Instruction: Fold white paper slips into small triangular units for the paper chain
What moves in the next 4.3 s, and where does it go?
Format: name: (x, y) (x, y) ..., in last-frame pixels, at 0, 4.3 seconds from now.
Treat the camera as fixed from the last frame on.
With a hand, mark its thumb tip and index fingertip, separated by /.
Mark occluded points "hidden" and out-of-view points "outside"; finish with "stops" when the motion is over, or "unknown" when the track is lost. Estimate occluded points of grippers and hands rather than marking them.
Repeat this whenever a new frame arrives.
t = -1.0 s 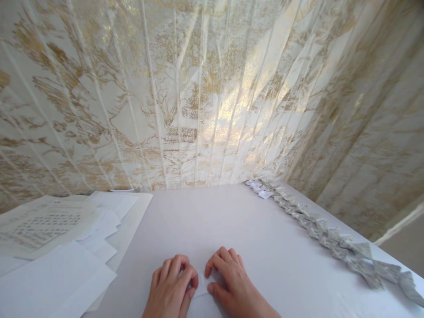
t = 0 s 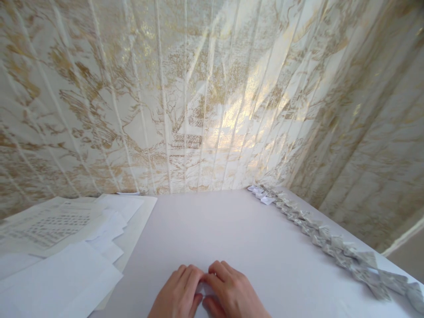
right hand: (210, 293)/(202, 287) (212, 289)/(209, 281)

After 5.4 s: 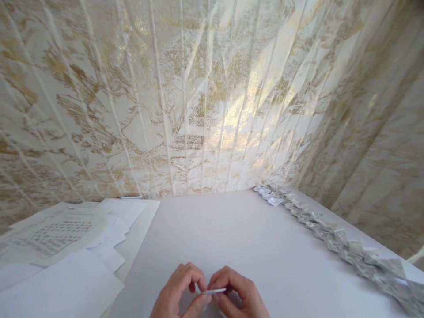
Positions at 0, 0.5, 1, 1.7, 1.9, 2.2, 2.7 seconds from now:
right hand: (215, 294)/(212, 299) (216, 289)/(218, 305) (215, 297)/(213, 305) (218, 294)/(218, 291) (219, 291)/(217, 290) (225, 290)/(217, 289) (220, 296)/(212, 285)

